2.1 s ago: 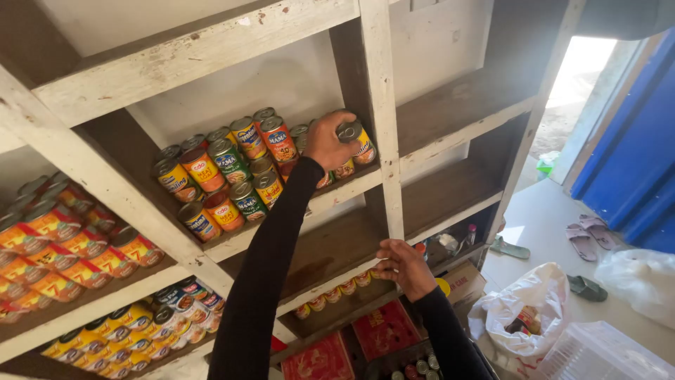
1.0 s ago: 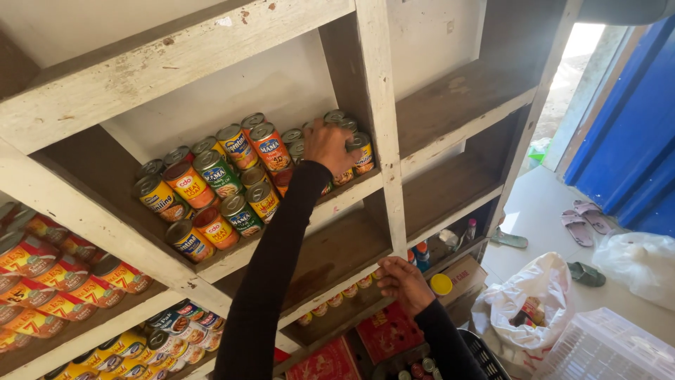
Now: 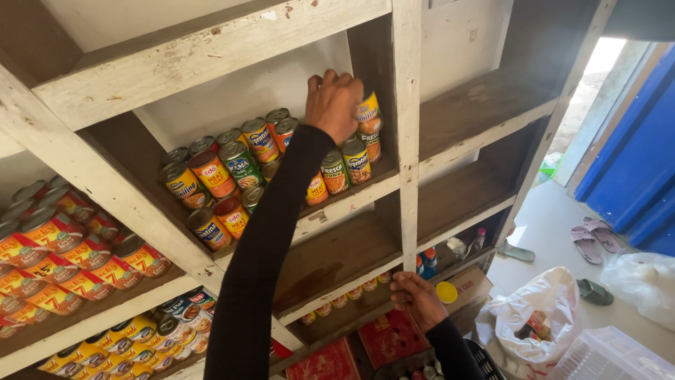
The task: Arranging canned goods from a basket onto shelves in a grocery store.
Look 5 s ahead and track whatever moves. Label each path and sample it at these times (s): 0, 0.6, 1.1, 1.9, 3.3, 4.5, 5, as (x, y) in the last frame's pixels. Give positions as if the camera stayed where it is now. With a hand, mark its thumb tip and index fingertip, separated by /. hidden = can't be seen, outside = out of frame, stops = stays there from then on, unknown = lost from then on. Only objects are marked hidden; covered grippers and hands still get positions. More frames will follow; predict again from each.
yellow Argentina giniling can: (367, 111) (316, 95) (310, 106) (305, 111) (315, 106) hidden hidden
left hand: (348, 108)/(354, 101) (304, 86)/(305, 80) (300, 103)/(302, 94) (295, 108)/(297, 101) (313, 102)/(305, 97) outside outside
right hand: (402, 277)/(396, 277) (404, 290)/(397, 290) (399, 291)/(393, 292) (397, 290)/(392, 290) (310, 114)/(313, 92) outside outside

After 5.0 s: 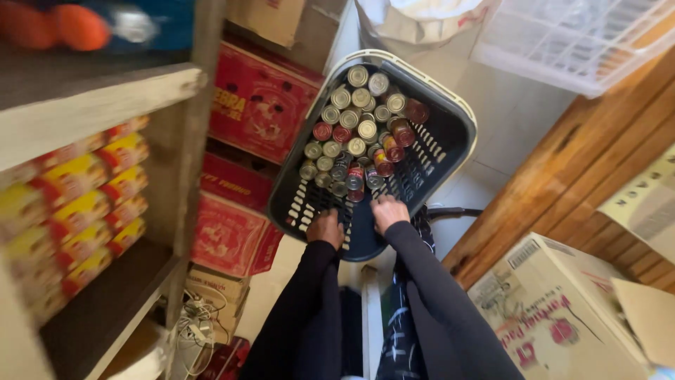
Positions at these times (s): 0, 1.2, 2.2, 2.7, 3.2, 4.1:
left hand: (342, 226)/(334, 217) (348, 194)/(345, 177) unknown
right hand: (378, 218)/(377, 207) (372, 195)/(369, 176) unknown

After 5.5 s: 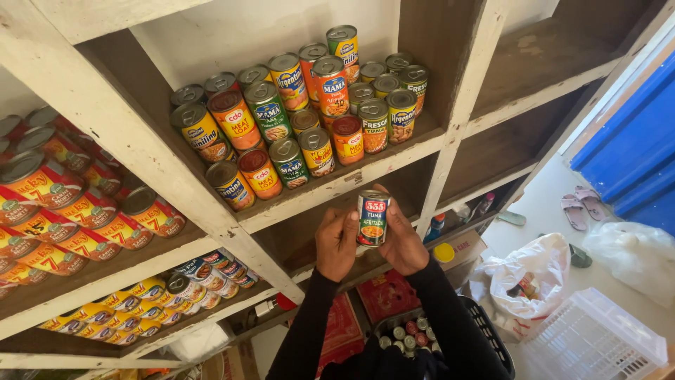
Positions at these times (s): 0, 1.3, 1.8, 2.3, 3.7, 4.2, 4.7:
555 tuna afritada can: (372, 217) (376, 211) (386, 214) (373, 222) (300, 104) stops
left hand: (356, 214)/(361, 208) (364, 197)/(367, 186) (373, 204)/(372, 187) (374, 214)/(361, 201) (279, 102)/(287, 93) (279, 94)/(284, 89) (278, 93)/(283, 90)
right hand: (393, 206)/(375, 187) (371, 236)/(392, 193) (383, 234)/(400, 198) (397, 212)/(369, 202) (351, 216)/(342, 199) (350, 220)/(342, 207) (346, 214)/(339, 202)

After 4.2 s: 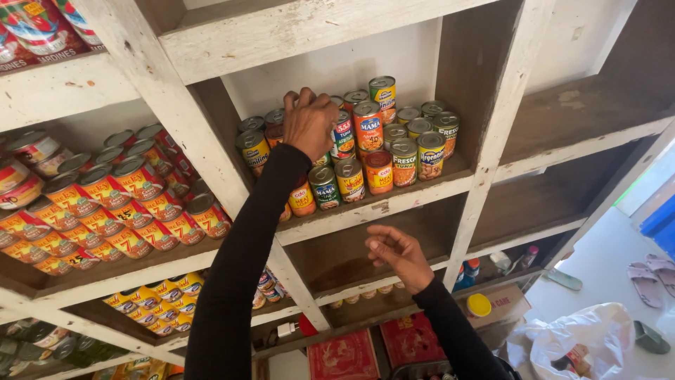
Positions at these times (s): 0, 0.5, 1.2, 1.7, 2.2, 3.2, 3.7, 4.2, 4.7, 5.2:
left hand: (325, 128)/(330, 124) (325, 126)/(329, 124) (323, 124)/(327, 123) (324, 124)/(331, 120) (326, 123)/(332, 120) (333, 141)/(332, 127) (379, 246)/(378, 231) (430, 361)/(434, 347) outside outside
right hand: (375, 244)/(369, 232) (372, 238)/(367, 226) (354, 124)/(348, 113) (353, 120)/(346, 116) (354, 121)/(348, 117) (367, 123)/(371, 92) (383, 150)/(394, 121) (469, 344)/(466, 339) outside outside

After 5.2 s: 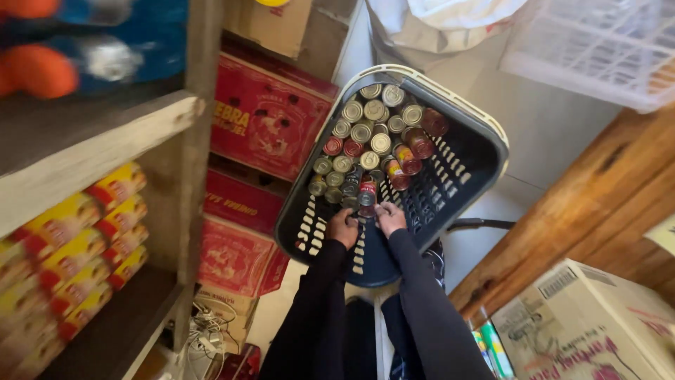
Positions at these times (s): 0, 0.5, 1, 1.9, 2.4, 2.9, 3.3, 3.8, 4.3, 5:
red Uni-Pak squid can: (367, 195) (371, 198) (370, 207) outside outside hidden hidden hidden hidden hidden
left hand: (353, 218)/(352, 209) (360, 217)/(359, 205) (354, 208)/(349, 197) outside unknown
right hand: (375, 205)/(376, 204) (365, 196)/(377, 197) (373, 221)/(371, 209) outside unknown

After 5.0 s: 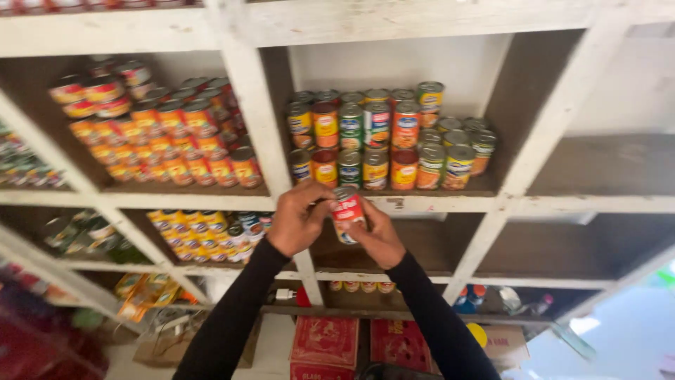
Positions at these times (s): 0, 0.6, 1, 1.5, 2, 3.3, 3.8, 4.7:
red Uni-Pak squid can: (347, 214) (349, 189) (322, 141) hidden hidden hidden hidden hidden
left hand: (331, 203)/(332, 198) (332, 184)/(336, 176) (311, 147)/(315, 129) (308, 130)/(306, 126) (307, 128)/(303, 125) (302, 127)/(297, 130) (305, 124)/(299, 130) (384, 363)/(391, 359)
right hand: (352, 219)/(348, 194) (337, 202)/(344, 173) (313, 153)/(323, 120) (328, 166)/(335, 138) (325, 172)/(324, 147) (301, 157)/(311, 142) (302, 161)/(311, 143) (370, 372)/(377, 367)

